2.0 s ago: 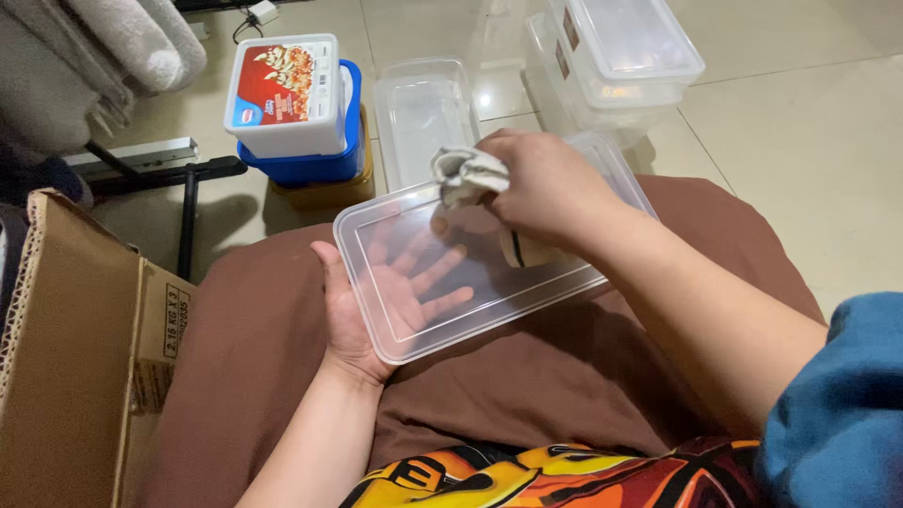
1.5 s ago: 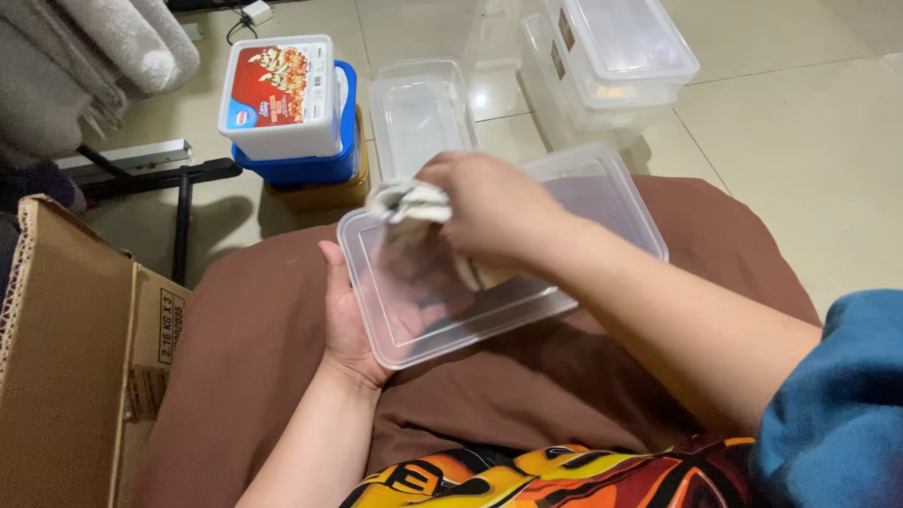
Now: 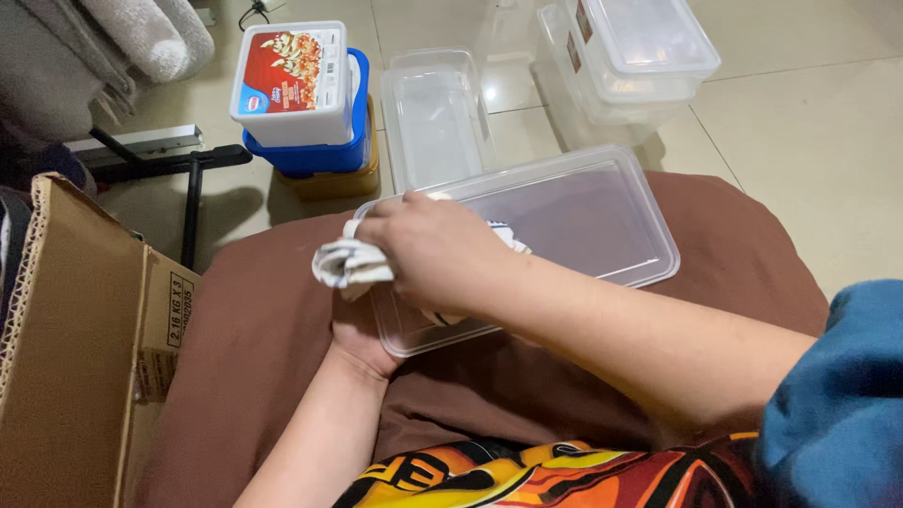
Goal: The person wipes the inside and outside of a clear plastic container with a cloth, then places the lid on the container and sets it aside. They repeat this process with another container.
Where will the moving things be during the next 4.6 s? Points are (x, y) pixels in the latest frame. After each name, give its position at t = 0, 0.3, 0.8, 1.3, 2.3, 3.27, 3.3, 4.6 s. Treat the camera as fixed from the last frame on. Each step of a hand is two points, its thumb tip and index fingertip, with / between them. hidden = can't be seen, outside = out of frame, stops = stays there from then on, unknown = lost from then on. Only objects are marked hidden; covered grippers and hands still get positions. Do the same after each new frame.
clear plastic lid: (511, 248) (487, 242) (483, 245) (478, 239) (457, 221) (454, 215) (454, 215) (503, 253)
white cloth with blue checks: (381, 265) (377, 306) (401, 349) (474, 312) (586, 235) (634, 188) (631, 185) (563, 174)
left hand: (354, 238)/(420, 223) (329, 236)/(414, 208) (316, 236)/(394, 203) (340, 234)/(386, 205) (310, 237)/(366, 198) (305, 239)/(359, 194) (305, 239)/(359, 193) (337, 235)/(400, 199)
right hand: (398, 275)/(362, 247) (398, 331)/(362, 289) (417, 351)/(382, 337) (477, 330)/(445, 311) (579, 246)/(557, 213) (616, 190)/(616, 167) (615, 189)/(615, 164) (571, 185)/(562, 148)

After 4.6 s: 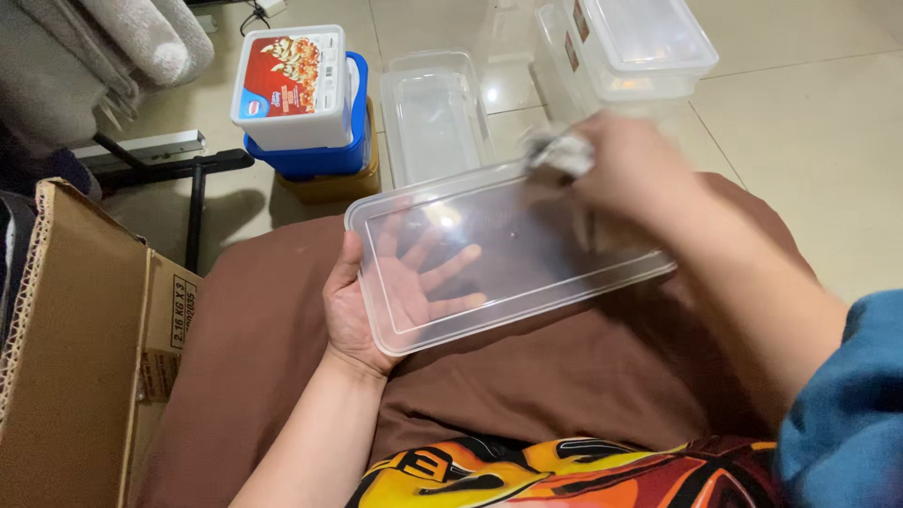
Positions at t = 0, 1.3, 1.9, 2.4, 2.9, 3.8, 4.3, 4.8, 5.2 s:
white cloth with blue checks: (571, 172) (523, 165) (497, 171) (431, 192) (413, 208) (386, 264) (387, 296) (380, 257) (376, 261)
left hand: (345, 232)/(408, 196) (346, 233)/(413, 202) (334, 230)/(411, 199) (330, 228)/(428, 205) (343, 230)/(420, 209) (355, 240)/(417, 224) (349, 237)/(421, 226) (362, 237)/(425, 221) (360, 232)/(428, 218)
right hand: (580, 183)/(571, 146) (520, 180)/(522, 156) (505, 183)/(494, 151) (448, 204)/(434, 174) (438, 223)/(406, 186) (412, 281)/(371, 248) (414, 320)/(382, 280) (404, 269)/(366, 242) (405, 276)/(362, 243)

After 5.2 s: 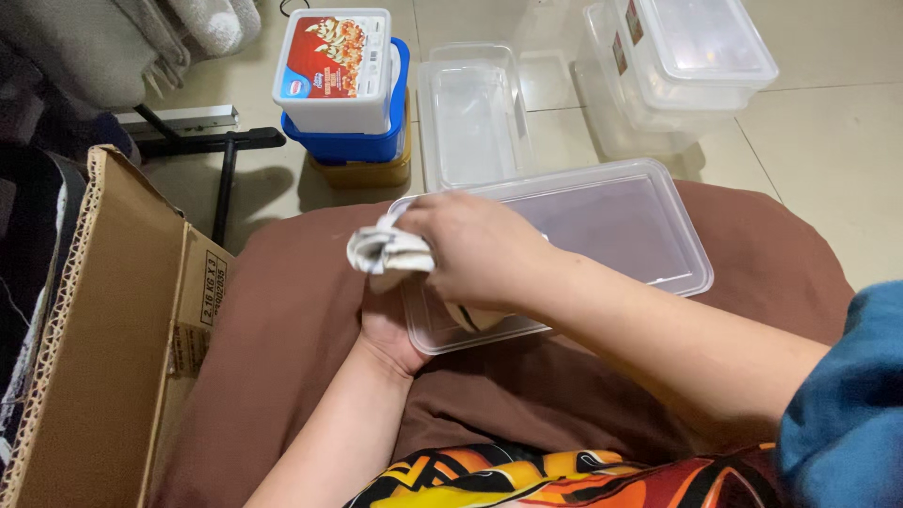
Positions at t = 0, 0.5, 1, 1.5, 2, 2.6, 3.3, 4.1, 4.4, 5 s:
clear plastic lid: (549, 254) (545, 248) (545, 252) (538, 252) (540, 241) (536, 250) (517, 231) (534, 229) (539, 235) (533, 230)
white cloth with blue checks: (409, 254) (412, 257) (410, 231) (478, 203) (490, 193) (429, 295) (604, 281) (664, 175) (654, 158) (658, 151)
left hand: (395, 224)/(463, 213) (390, 225)/(451, 212) (393, 221)/(456, 201) (377, 219)/(463, 207) (364, 217)/(451, 193) (355, 227)/(448, 209) (360, 223)/(424, 194) (360, 225)/(428, 188) (362, 223)/(432, 187) (358, 216)/(429, 180)
right hand: (437, 271)/(397, 235) (442, 279)/(402, 244) (436, 246)/(399, 204) (501, 215)/(468, 180) (505, 210)/(484, 171) (453, 317)/(408, 284) (602, 301)/(556, 257) (659, 179)/(657, 146) (652, 165)/(648, 132) (644, 157)/(647, 131)

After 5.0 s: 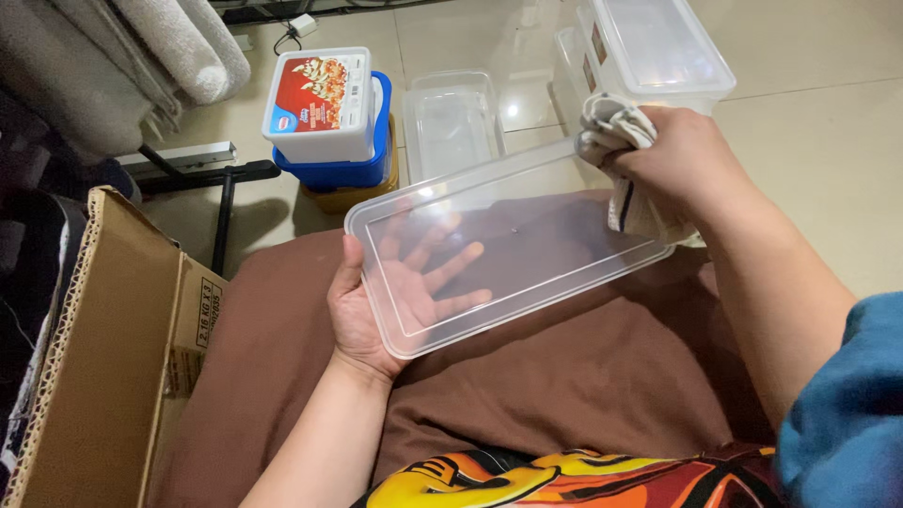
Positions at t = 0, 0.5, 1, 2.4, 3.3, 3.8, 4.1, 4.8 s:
clear plastic lid: (514, 240) (514, 200) (533, 184) (507, 239) (521, 252) (523, 242) (509, 246) (507, 238)
white cloth with blue checks: (629, 159) (695, 127) (759, 141) (473, 189) (468, 199) (422, 244) (433, 312) (485, 299)
left hand: (344, 235)/(411, 197) (302, 195)/(410, 184) (346, 216)/(407, 199) (366, 211)/(427, 181) (348, 219)/(446, 194) (342, 211)/(454, 204) (344, 213)/(427, 198) (359, 217)/(416, 197)
right hand: (616, 165)/(618, 141) (702, 80)/(678, 72) (833, 92)/(768, 109) (493, 212)/(474, 163) (475, 212)/(455, 169) (451, 267)/(397, 228) (455, 337)/(403, 314) (518, 320)/(462, 306)

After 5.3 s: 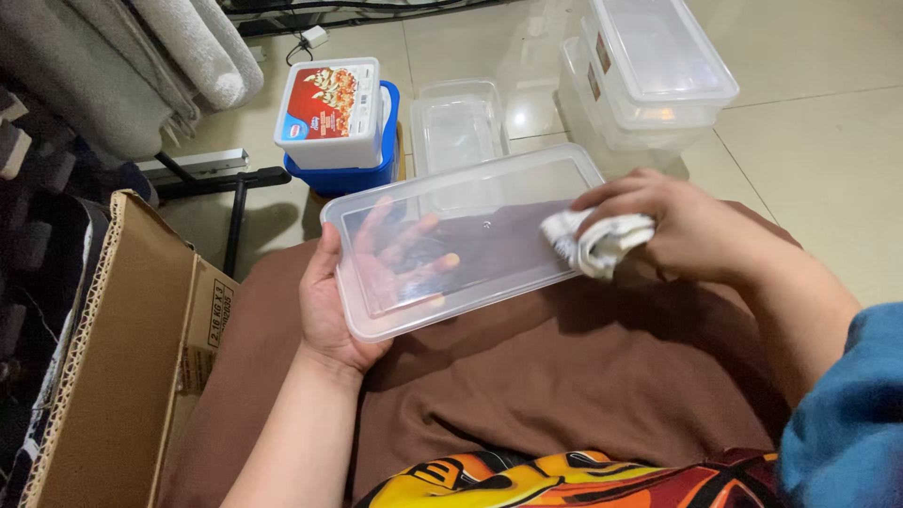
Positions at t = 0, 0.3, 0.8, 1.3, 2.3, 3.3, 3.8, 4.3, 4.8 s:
clear plastic lid: (477, 238) (488, 235) (487, 241) (421, 170) (491, 104) (470, 125) stops
white cloth with blue checks: (602, 240) (587, 194) (559, 195) (516, 329) (551, 325) stops
left hand: (321, 220)/(397, 194) (344, 221)/(408, 195) (347, 219)/(408, 196) (335, 166)/(377, 141) (444, 150)/(444, 149) (440, 188)/(433, 179) (434, 190)/(430, 183) (436, 181)/(429, 181) (435, 186)/(433, 198)
right hand: (612, 250)/(573, 229) (601, 204)/(581, 177) (568, 214)/(552, 183) (538, 350)/(494, 311) (546, 148)/(541, 129) (521, 180)/(524, 171) (516, 179)/(517, 176) (516, 177)/(521, 179) (514, 180)/(517, 187)

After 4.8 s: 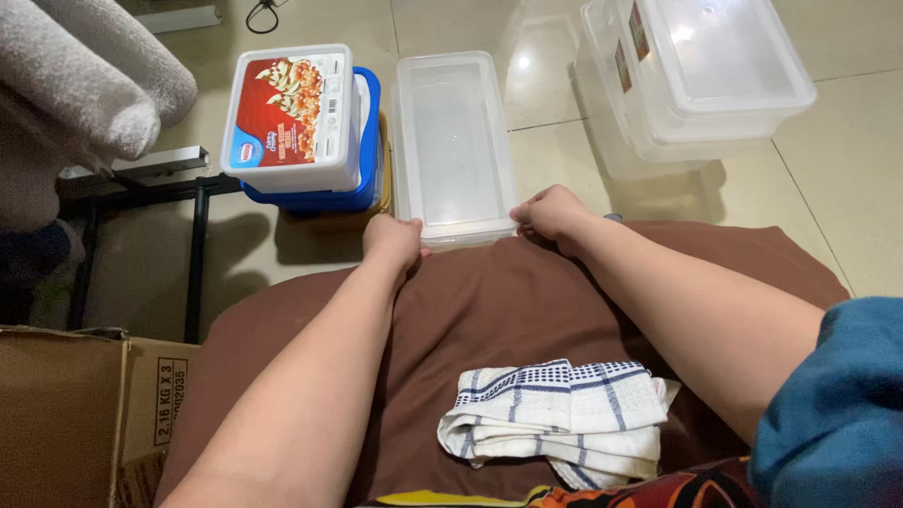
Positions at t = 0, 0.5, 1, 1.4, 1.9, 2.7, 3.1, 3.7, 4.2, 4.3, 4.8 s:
clear plastic lid: (454, 145) (462, 163) (525, 226) (524, 242) (534, 255) (499, 161) (486, 121) (439, 156) (432, 146) (431, 145) (419, 143)
clear rectangular plastic container: (454, 154) (462, 172) (522, 232) (521, 240) (528, 250) (496, 165) (484, 127) (440, 162) (435, 154) (434, 153) (422, 152)
left hand: (417, 220)/(415, 233) (362, 182)/(366, 186) (361, 192)/(386, 194) (361, 187)/(385, 204) (376, 203)/(394, 218) (359, 193)/(393, 193) (429, 206)/(452, 214) (410, 224)/(417, 211) (310, 197)/(274, 196) (315, 201)/(284, 200) (351, 203)/(345, 209)
right hand: (514, 212)/(518, 220) (467, 233)/(475, 246) (657, 135)/(613, 177) (655, 154)/(623, 190) (642, 129)/(643, 166) (595, 138)/(559, 173) (531, 203)/(522, 198) (498, 216)/(500, 225) (485, 201)/(479, 196) (481, 194)/(474, 193) (471, 196)/(463, 201)

